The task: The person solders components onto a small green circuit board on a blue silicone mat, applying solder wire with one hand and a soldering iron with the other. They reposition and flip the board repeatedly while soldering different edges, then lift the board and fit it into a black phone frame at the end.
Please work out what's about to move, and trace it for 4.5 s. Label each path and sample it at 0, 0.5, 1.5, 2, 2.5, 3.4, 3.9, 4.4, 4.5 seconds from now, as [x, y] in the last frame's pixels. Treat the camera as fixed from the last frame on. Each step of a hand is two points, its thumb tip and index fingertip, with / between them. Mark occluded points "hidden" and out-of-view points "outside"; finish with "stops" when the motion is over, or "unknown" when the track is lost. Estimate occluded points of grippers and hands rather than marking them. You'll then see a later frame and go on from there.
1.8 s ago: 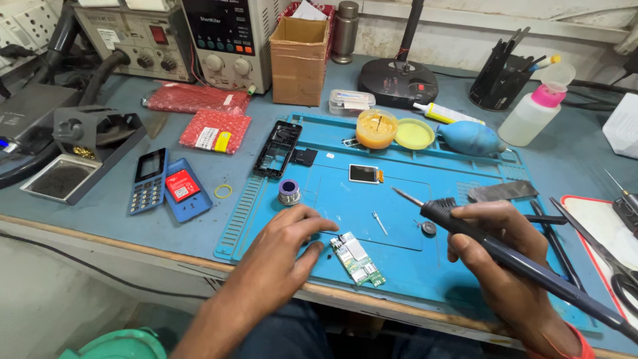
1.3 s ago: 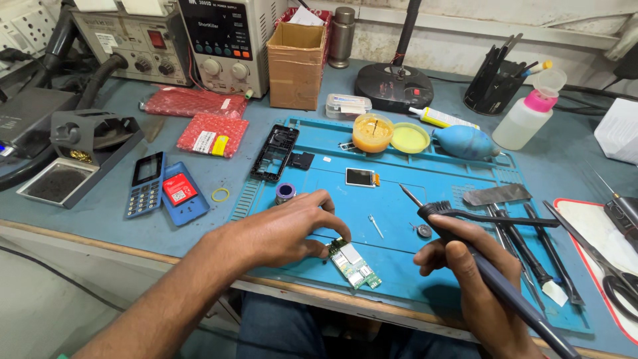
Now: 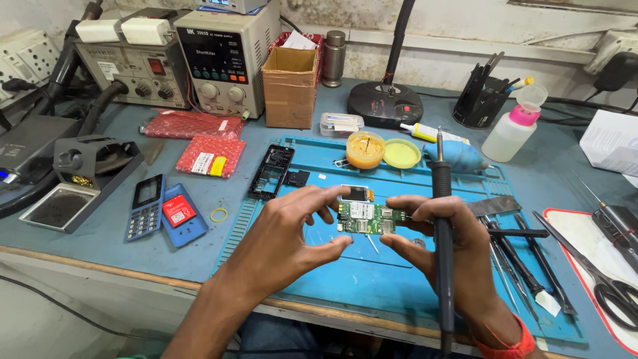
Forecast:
small green circuit board: [369, 217] [376, 219] [377, 222] [367, 236] [367, 274] [356, 270] [370, 270] [368, 270] [379, 283]
dark blue soldering iron: [444, 239] [462, 240] [464, 243] [445, 259] [505, 272] [514, 289] [519, 290] stops
left hand: [347, 244]/[349, 187] [349, 252]/[353, 195] [356, 254]/[355, 198] [345, 262]/[350, 214] [351, 296]/[357, 257] [341, 292]/[340, 258] [364, 285]/[378, 248] [373, 261]/[373, 220] [383, 267]/[380, 235]
right hand: [388, 240]/[416, 214] [401, 241]/[436, 214] [403, 245]/[437, 216] [387, 258]/[418, 231] [458, 258]/[478, 235] [488, 267]/[476, 244] [493, 264]/[480, 241] stops

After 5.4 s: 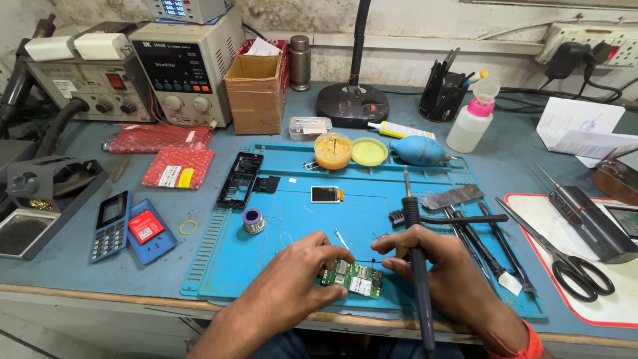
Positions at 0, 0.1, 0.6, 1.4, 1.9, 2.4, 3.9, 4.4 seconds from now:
dark blue soldering iron: [418, 261] [416, 265] [417, 265] [407, 264] [401, 260] [475, 266] [469, 275] [473, 278]
small clear LED with wire leads: [341, 239] [341, 239] [341, 239] [341, 239] [341, 239] [341, 239] [317, 274] [317, 265]
left hand: [343, 296]/[352, 262] [344, 295]/[353, 261] [345, 296]/[352, 259] [345, 295]/[352, 261] [346, 294]/[353, 260] [355, 294]/[352, 260] [305, 272]/[308, 271] [311, 274]/[309, 266]
right hand: [388, 267]/[385, 250] [384, 264]/[384, 250] [384, 269]/[396, 257] [381, 263]/[394, 249] [379, 260]/[390, 245] [447, 247]/[432, 225] [454, 265]/[452, 238] [457, 265]/[452, 239]

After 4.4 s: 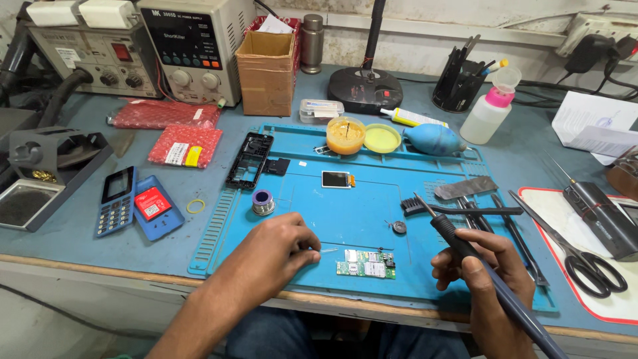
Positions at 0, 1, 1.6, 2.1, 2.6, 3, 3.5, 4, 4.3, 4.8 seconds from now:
dark blue soldering iron: [482, 271] [461, 276] [399, 279] [449, 285] [435, 323] [438, 320] [457, 312] [451, 321] [446, 320] [454, 313]
small clear LED with wire leads: [327, 251] [330, 265] [331, 271] [333, 271] [333, 270] stops
left hand: [318, 260]/[316, 253] [319, 268]/[320, 261] [322, 276]/[321, 270] [325, 275]/[326, 270] [324, 275]/[325, 266] stops
right hand: [468, 258]/[462, 232] [453, 265]/[438, 239] [368, 278]/[367, 262] [433, 274]/[430, 247] [415, 312]/[419, 297] [408, 306]/[413, 288] [425, 294]/[424, 276] [410, 298]/[412, 291] [411, 297]/[413, 286] [424, 292]/[419, 278]

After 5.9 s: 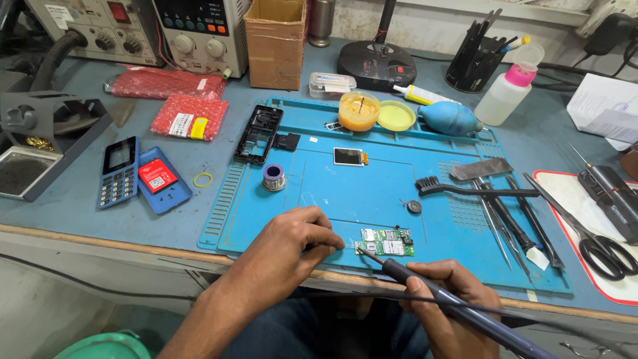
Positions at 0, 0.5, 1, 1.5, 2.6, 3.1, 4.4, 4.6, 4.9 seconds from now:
dark blue soldering iron: [451, 302] [451, 303] [450, 303] [449, 305] [450, 305] [450, 305] [419, 278] [402, 268] [392, 255]
small clear LED with wire leads: [350, 246] [350, 247] [350, 247] [349, 248] [349, 248] [349, 248] [322, 235] [313, 234] [304, 235]
left hand: [334, 251]/[341, 247] [332, 251]/[341, 248] [333, 252]/[340, 250] [332, 253]/[339, 250] [333, 253]/[341, 250] [333, 251]/[341, 251] [304, 242]/[311, 237] [295, 241]/[301, 233] [291, 216]/[290, 201]
right hand: [413, 280]/[411, 271] [410, 277]/[410, 271] [410, 279]/[409, 270] [410, 279]/[410, 271] [410, 279]/[409, 270] [408, 280]/[408, 269] [395, 267]/[413, 240] [369, 244]/[380, 223] [362, 228]/[372, 216]

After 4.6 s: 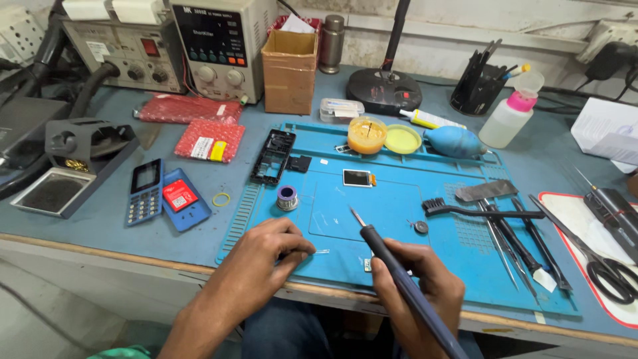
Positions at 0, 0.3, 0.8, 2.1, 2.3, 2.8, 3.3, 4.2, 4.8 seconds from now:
small green circuit board: [369, 265] [369, 265] [369, 265] [369, 265] [369, 265] [369, 265] [369, 265] [369, 265] [399, 263]
dark blue soldering iron: [409, 287] [399, 274] [435, 273] [441, 270] [441, 271] [442, 274] [468, 283] [463, 304] [494, 310]
purple solder wire spool: [287, 197] [287, 197] [309, 206] [330, 224] [330, 224] [330, 225] [306, 215] [293, 215] [293, 215]
left hand: [304, 258]/[310, 251] [301, 234]/[300, 220] [316, 217]/[314, 193] [339, 234]/[336, 212] [340, 234]/[337, 212] [338, 234]/[335, 212] [315, 225]/[310, 202] [390, 244]/[402, 227] [394, 270]/[399, 245]
right hand: [376, 262]/[387, 241] [370, 246]/[379, 235] [417, 257]/[418, 251] [425, 249]/[420, 251] [424, 249]/[420, 251] [421, 250]/[417, 251] [440, 270]/[438, 264] [470, 301]/[473, 295] [516, 309]/[517, 312]

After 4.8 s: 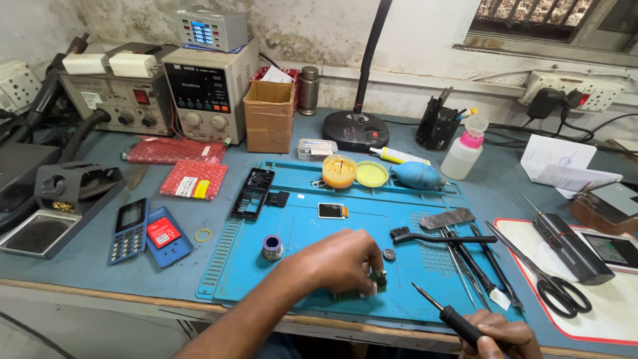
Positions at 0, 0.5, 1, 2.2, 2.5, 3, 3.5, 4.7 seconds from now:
small green circuit board: [367, 285] [318, 272] stops
dark blue soldering iron: [467, 330] [414, 325] [405, 320] [399, 317] [396, 314] stops
left hand: [369, 295]/[374, 271] [315, 267]/[312, 261] [313, 272]/[300, 262] [313, 274]/[295, 275] stops
right hand: [485, 328]/[487, 331] [414, 318]/[418, 313] [397, 312]/[404, 306] [391, 310]/[397, 305] [390, 307]/[395, 303] stops

